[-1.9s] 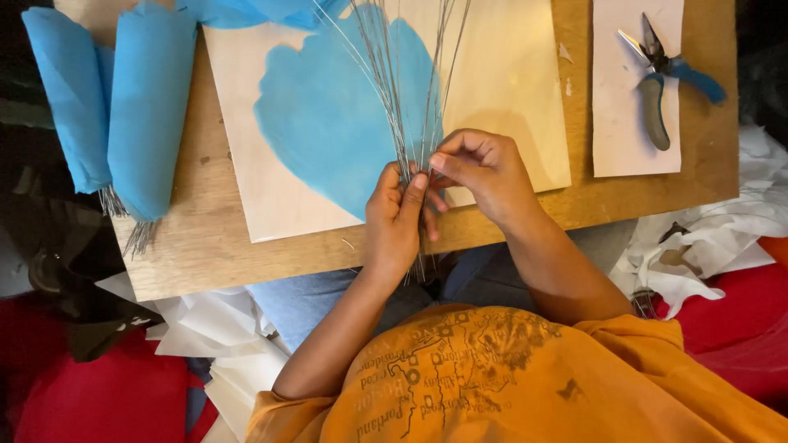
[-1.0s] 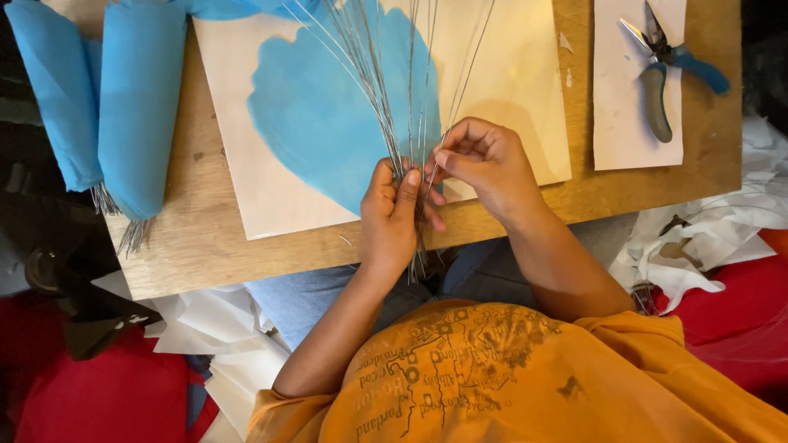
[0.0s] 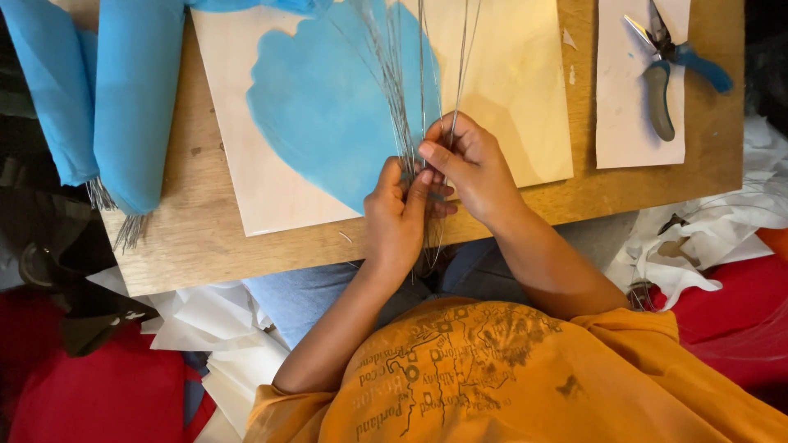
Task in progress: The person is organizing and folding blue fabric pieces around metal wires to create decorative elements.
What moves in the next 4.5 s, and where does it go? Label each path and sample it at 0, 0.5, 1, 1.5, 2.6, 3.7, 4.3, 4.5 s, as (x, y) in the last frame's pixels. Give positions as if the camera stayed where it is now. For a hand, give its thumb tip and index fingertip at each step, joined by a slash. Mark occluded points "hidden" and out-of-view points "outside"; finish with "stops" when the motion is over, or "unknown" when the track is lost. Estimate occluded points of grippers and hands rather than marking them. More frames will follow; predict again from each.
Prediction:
bundle of thin metal wires: (403, 113) (400, 116) (401, 116) (402, 117) (397, 115) (423, 110) stops
left hand: (425, 173)/(426, 178) (414, 171)/(425, 180) (425, 170)/(430, 178) (416, 167)/(429, 176) (407, 160)/(421, 160) (414, 162)/(431, 163) (422, 162)/(435, 155) (419, 160)/(435, 156)
right hand: (421, 152)/(423, 147) (421, 149)/(426, 154) (426, 146)/(422, 133) (443, 126)/(439, 128) (427, 140)/(433, 136) (427, 135)/(431, 137) (423, 138)/(419, 134) (420, 143)/(417, 139)

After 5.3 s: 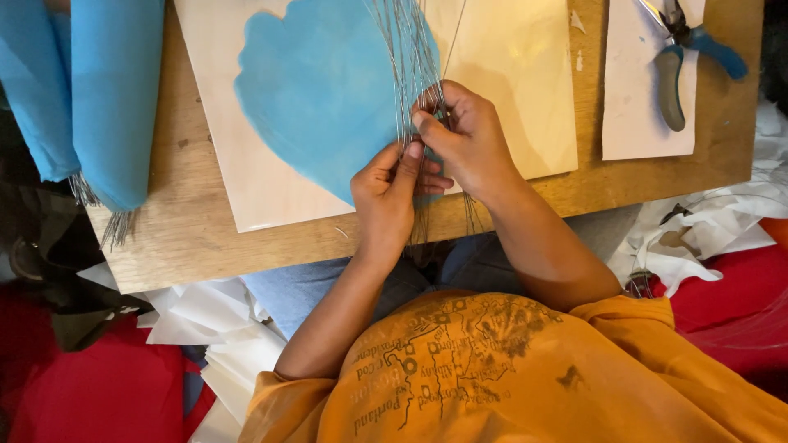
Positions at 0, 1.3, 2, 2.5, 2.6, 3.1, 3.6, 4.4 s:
bundle of thin metal wires: (421, 94) (433, 92) (425, 93) (431, 92) (429, 92) (428, 90) (652, 47) outside
left hand: (413, 148)/(429, 144) (416, 145)/(436, 154) (415, 143)/(435, 151) (409, 142)/(432, 146) (411, 141)/(435, 151) (415, 140)/(436, 153) (403, 159)/(397, 114) (364, 186)/(353, 150)
right hand: (415, 126)/(409, 125) (415, 110)/(418, 106) (404, 119)/(413, 120) (408, 113)/(418, 112) (410, 111)/(409, 105) (409, 99)/(416, 109) outside/(652, 9) outside

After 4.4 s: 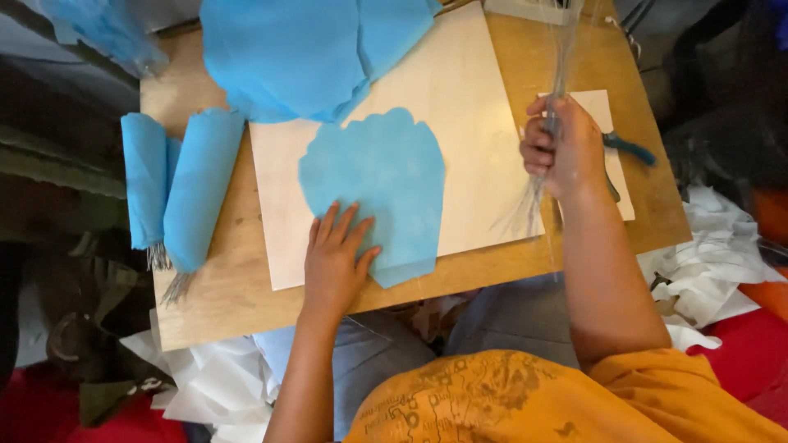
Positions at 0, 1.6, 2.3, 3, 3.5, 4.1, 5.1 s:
bundle of thin metal wires: (554, 113) (490, 129) stops
blue fabric petal: hidden outside (327, 95) (374, 189) (372, 193) (366, 198) (353, 196)
left hand: (379, 247)/(371, 221) (341, 185)/(344, 174) (331, 131)/(327, 130) (379, 251)/(340, 189) (341, 252)/(308, 272) (347, 263)/(318, 265) (328, 240)/(298, 173)
right hand: (554, 98)/(537, 112) outside unknown

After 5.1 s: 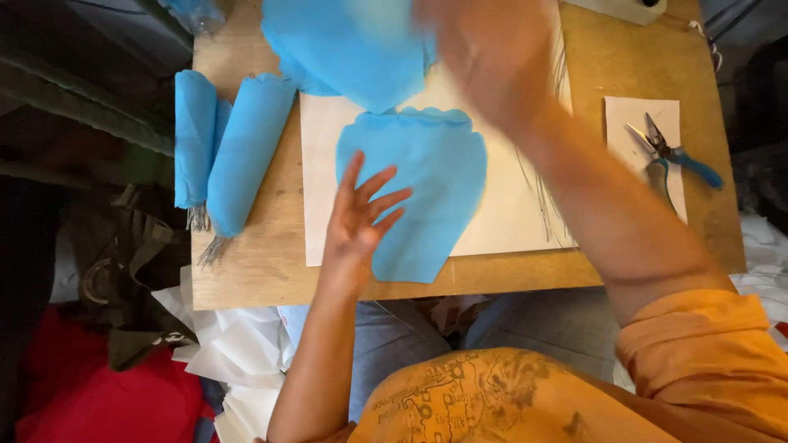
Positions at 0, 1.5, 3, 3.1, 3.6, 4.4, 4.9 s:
blue fabric petal: hidden (418, 185) (425, 211) (425, 211) (420, 199) (413, 210) (413, 210)
blue fabric petal: hidden hidden hidden hidden (350, 34) (350, 34) (334, 22)
left hand: (389, 234)/(359, 158) (390, 259)/(355, 228) (376, 278)/(341, 242) (383, 269)/(354, 235) (382, 194)/(359, 160) (383, 194)/(362, 155) (394, 203)/(375, 167)

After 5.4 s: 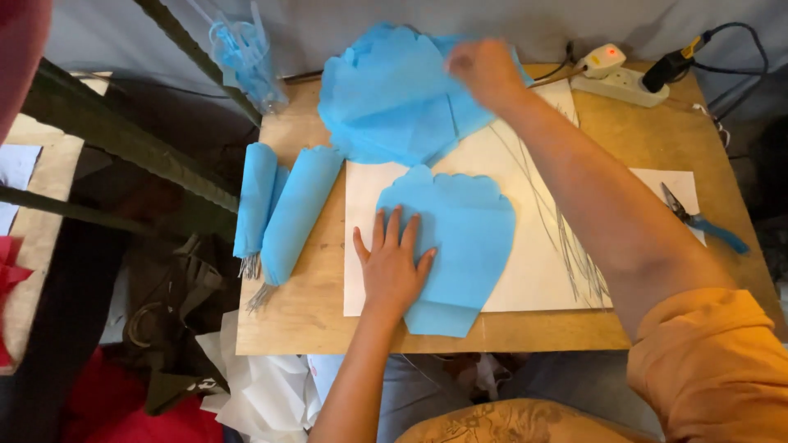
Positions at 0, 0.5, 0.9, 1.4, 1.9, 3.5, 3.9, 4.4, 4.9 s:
blue fabric petal: (400, 84) (461, 174) (466, 235) (460, 255) (456, 241) stops
blue fabric petal: hidden hidden hidden hidden hidden (407, 115) (470, 237) (462, 249) (470, 251)
left hand: (434, 249)/(416, 218) (427, 193)/(411, 176) (444, 279)/(426, 254) (437, 293)/(430, 301) (436, 318)/(396, 275) (440, 258)/(406, 211) (441, 249)/(424, 208) (423, 292)/(391, 246) (419, 291)/(398, 252)
right hand: (452, 67)/(451, 76) (481, 280)/(480, 275) (528, 201)/(502, 176) (491, 213)/(503, 164) (495, 178)/(497, 174) (444, 121)/(446, 124) (562, 230)/(517, 252) (511, 232)/(514, 203) (518, 226)/(520, 203)

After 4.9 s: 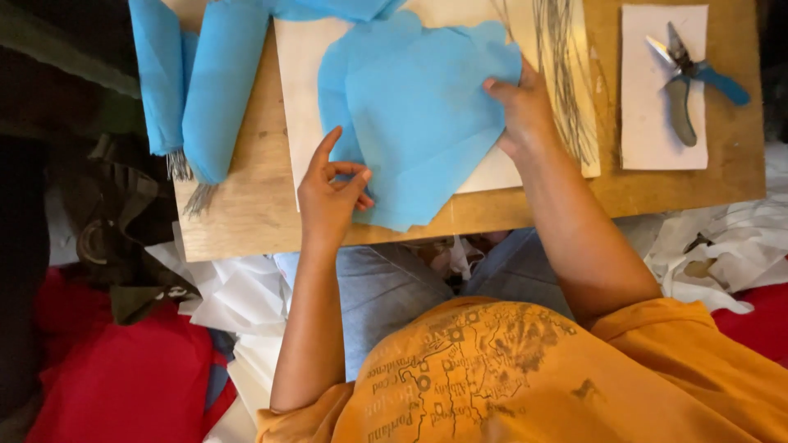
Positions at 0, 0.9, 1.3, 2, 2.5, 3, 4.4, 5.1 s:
blue fabric petal: (425, 121) (393, 127) (390, 128) (389, 121) (384, 99) (401, 116) (407, 123) (407, 123)
left hand: (366, 174)/(338, 129) (335, 186)/(327, 143) (341, 198)/(339, 174) (331, 209)/(350, 198) (351, 181)/(362, 169) (385, 203)/(393, 200) (421, 123)/(385, 61) (422, 112)/(385, 52)
right hand: (482, 85)/(486, 54) (457, 101)/(465, 74) (453, 120)/(466, 73) (465, 105)/(485, 62) (426, 187)/(399, 194) (467, 97)/(450, 109) (392, 6)/outside outside

